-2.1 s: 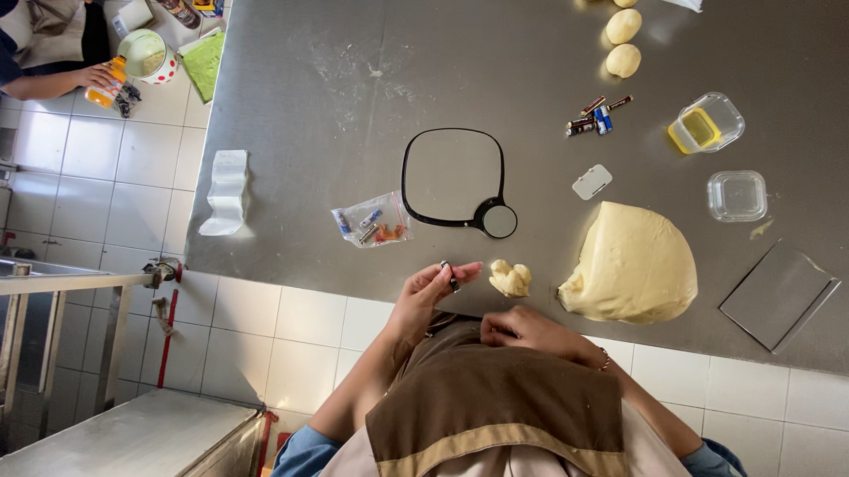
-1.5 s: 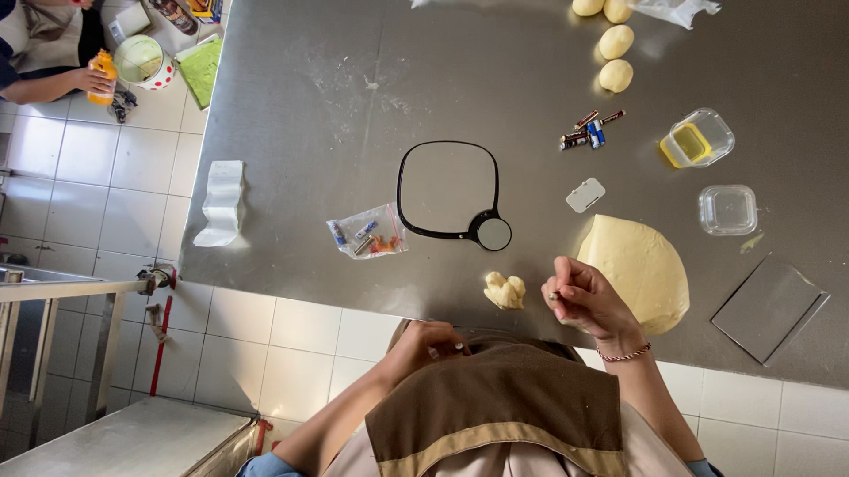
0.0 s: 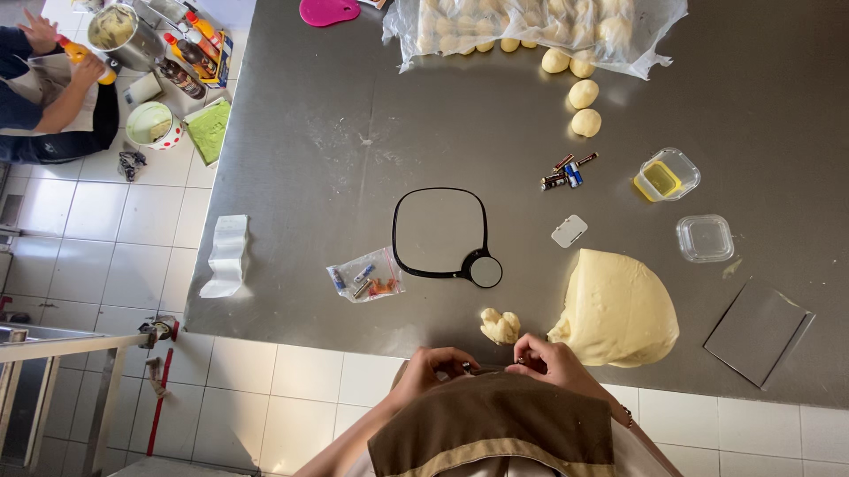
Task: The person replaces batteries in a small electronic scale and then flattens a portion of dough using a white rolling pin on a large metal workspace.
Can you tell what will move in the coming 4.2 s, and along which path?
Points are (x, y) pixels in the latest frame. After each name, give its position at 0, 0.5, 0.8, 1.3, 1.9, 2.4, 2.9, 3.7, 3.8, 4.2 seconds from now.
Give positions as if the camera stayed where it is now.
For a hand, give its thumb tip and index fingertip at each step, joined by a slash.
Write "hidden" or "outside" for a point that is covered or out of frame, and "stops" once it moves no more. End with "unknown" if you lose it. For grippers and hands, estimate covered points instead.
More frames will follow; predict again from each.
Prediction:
small dark battery: (467, 368) (471, 368) (472, 370) hidden hidden (480, 385) (485, 378) (511, 371) (526, 373) (571, 380)
small dark battery: (521, 358) (515, 363) (514, 359) hidden hidden (538, 388) (542, 380) hidden hidden hidden
left hand: (471, 379)/(475, 370) (475, 378)/(475, 375) (472, 374)/(474, 370) (455, 393)/(458, 377) (451, 402)/(456, 398) (483, 392)/(487, 387) (484, 385)/(489, 381) (517, 376)/(520, 374) (530, 380)/(533, 377) (581, 386)/(584, 384)
right hand: (508, 369)/(520, 365) (507, 373)/(503, 355) (510, 371)/(505, 354) (539, 386)/(536, 364) (542, 405)/(540, 386) (527, 397)/(519, 378) (531, 389)/(521, 370) (567, 382)/(555, 367) (572, 378)/(563, 364) (632, 389)/(614, 376)

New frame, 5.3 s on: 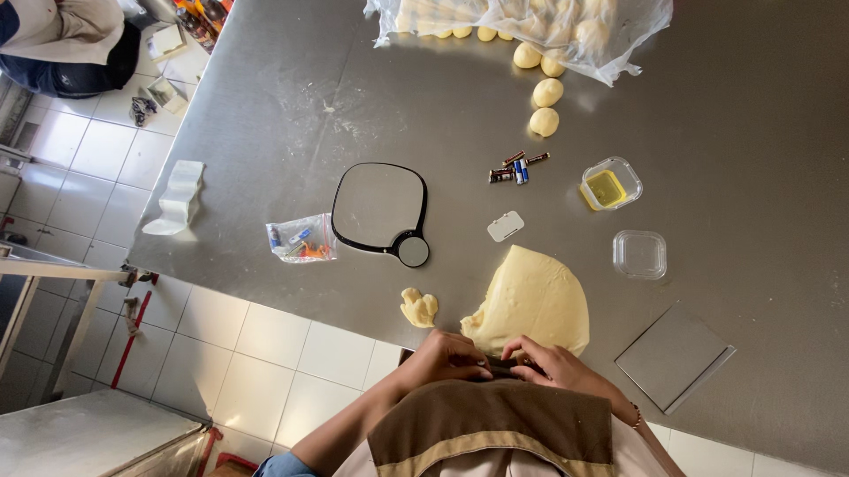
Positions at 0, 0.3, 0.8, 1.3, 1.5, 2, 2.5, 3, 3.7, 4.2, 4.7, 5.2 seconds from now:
small dark battery: hidden hidden hidden hidden hidden hidden hidden (508, 343) (526, 346) hidden hidden hidden
left hand: (481, 380)/(487, 371) (479, 377)/(484, 373) (489, 377)/(491, 370) (487, 377)/(490, 371) (491, 378)/(494, 371) (492, 373)/(492, 363) (483, 374)/(488, 366) (480, 353)/(487, 354) (490, 360)/(489, 357) (480, 382)/(481, 377) stops
right hand: (517, 373)/(512, 360) (523, 377)/(516, 363) (517, 372)/(510, 354) (523, 377)/(511, 360) (519, 374)/(510, 357) (517, 374)/(506, 358) (515, 375)/(507, 357) (522, 336)/(517, 332) (520, 350)/(520, 349) (511, 387)/(515, 385) (511, 379)/(509, 376) (514, 382)/(518, 382)

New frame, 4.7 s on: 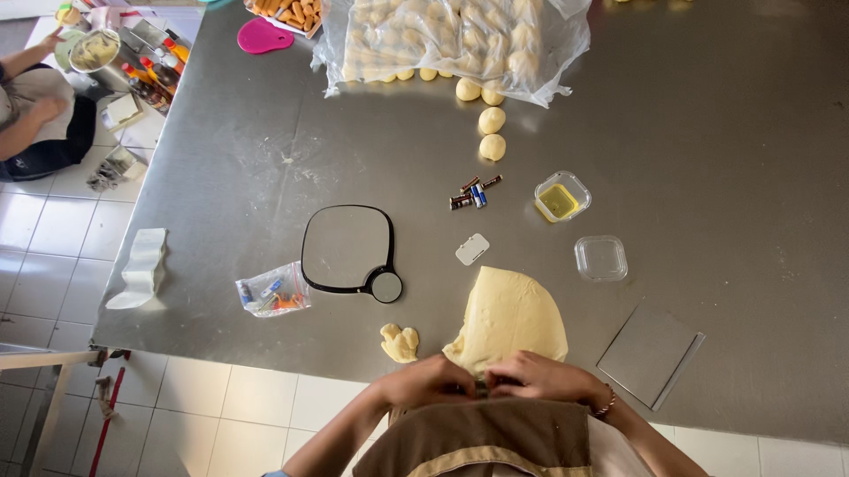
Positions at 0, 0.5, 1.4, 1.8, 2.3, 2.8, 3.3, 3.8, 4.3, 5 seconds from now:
black-rimmed digital kitchen scale: (349, 250) (349, 250) (349, 250) (337, 239) (346, 243) (366, 247) (359, 245) (364, 249) (365, 239) (381, 216)
small dark battery: hidden hidden (387, 290) (343, 265) (285, 234) (307, 249) (302, 251) (303, 255) (307, 244) (318, 238)
small dark battery: hidden hidden (501, 339) (444, 309) (405, 273) (406, 257) (408, 262) (408, 267) (400, 258) (405, 254)
left hand: (466, 403)/(465, 398) (467, 402)/(470, 398) (412, 292)/(395, 295) (406, 288)/(389, 271) (291, 235)/(293, 236) (307, 246)/(329, 237) (305, 250)/(311, 254) (303, 254)/(311, 254) (309, 249)/(312, 246) (351, 243)/(338, 228)
right hand: (495, 396)/(494, 393) (498, 399)/(503, 399) (501, 343)/(510, 338) (447, 306)/(441, 292) (409, 275)/(415, 265) (407, 257)/(418, 255) (401, 263)/(407, 257) (404, 268)/(413, 265) (399, 273)/(400, 266) (313, 233)/(322, 225)

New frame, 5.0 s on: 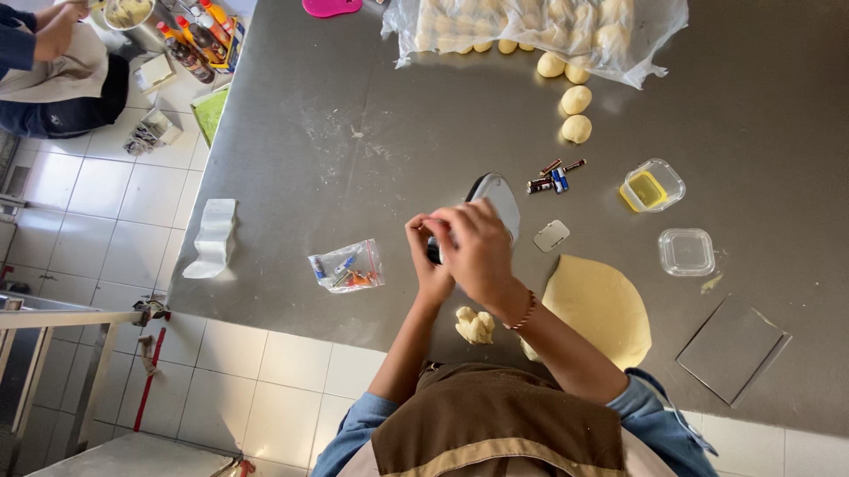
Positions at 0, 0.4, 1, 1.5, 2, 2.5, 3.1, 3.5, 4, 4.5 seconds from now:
black-rimmed digital kitchen scale: (491, 207) (464, 232) (452, 237) stops
small dark battery: (422, 228) (494, 252) (485, 246) (483, 256) hidden hidden hidden hidden hidden hidden
left hand: (448, 232)/(431, 216) (421, 238)/(418, 224) (402, 234)/(408, 225) (408, 232)/(408, 222) (528, 270)/(514, 230) (458, 264)/(428, 233) (450, 277)/(408, 236) stops
right hand: (429, 224)/(438, 217) (494, 261)/(501, 259) (479, 256)/(490, 214) (485, 251)/(500, 197) (562, 261)/(570, 235) (552, 281)/(561, 257) (500, 300)/(510, 270) (506, 280)/(507, 255) (506, 299)/(509, 278) (526, 282)/(532, 259)

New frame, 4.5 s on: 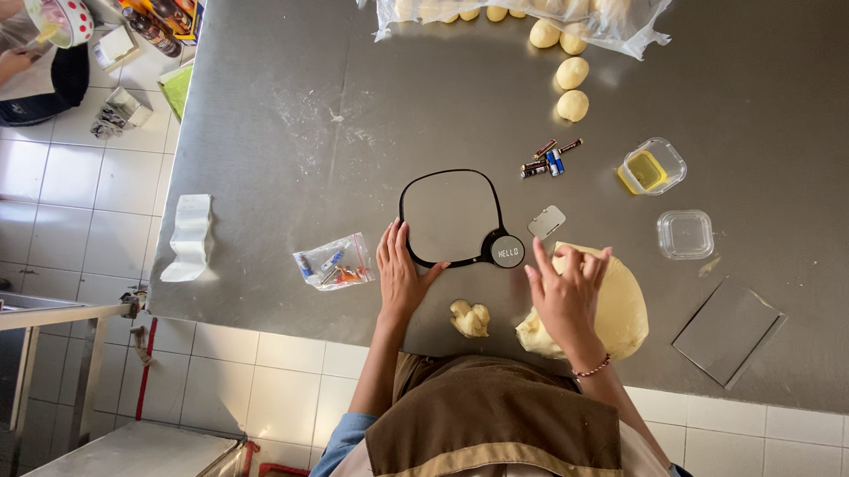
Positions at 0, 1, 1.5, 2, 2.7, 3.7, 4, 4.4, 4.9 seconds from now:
right hand: (526, 269)/(532, 244) (504, 279)/(527, 230) (502, 277)/(531, 226) (501, 278)/(519, 229) (493, 281)/(504, 231) (497, 279)/(519, 226) stops

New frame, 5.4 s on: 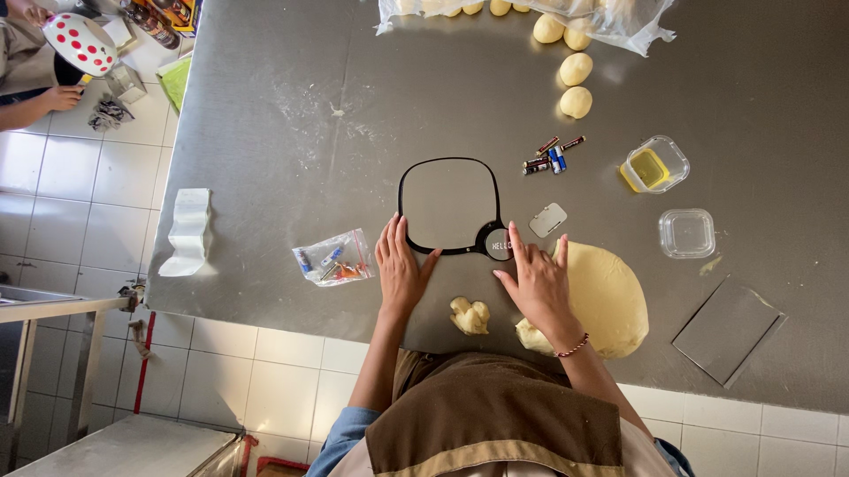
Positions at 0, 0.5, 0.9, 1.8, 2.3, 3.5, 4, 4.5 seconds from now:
right hand: (499, 274)/(514, 224) (498, 273)/(514, 224) (497, 273)/(507, 227) (497, 271)/(509, 225) (496, 272)/(505, 227) (493, 274)/(498, 231) (496, 274)/(515, 222) (496, 274)/(516, 224)

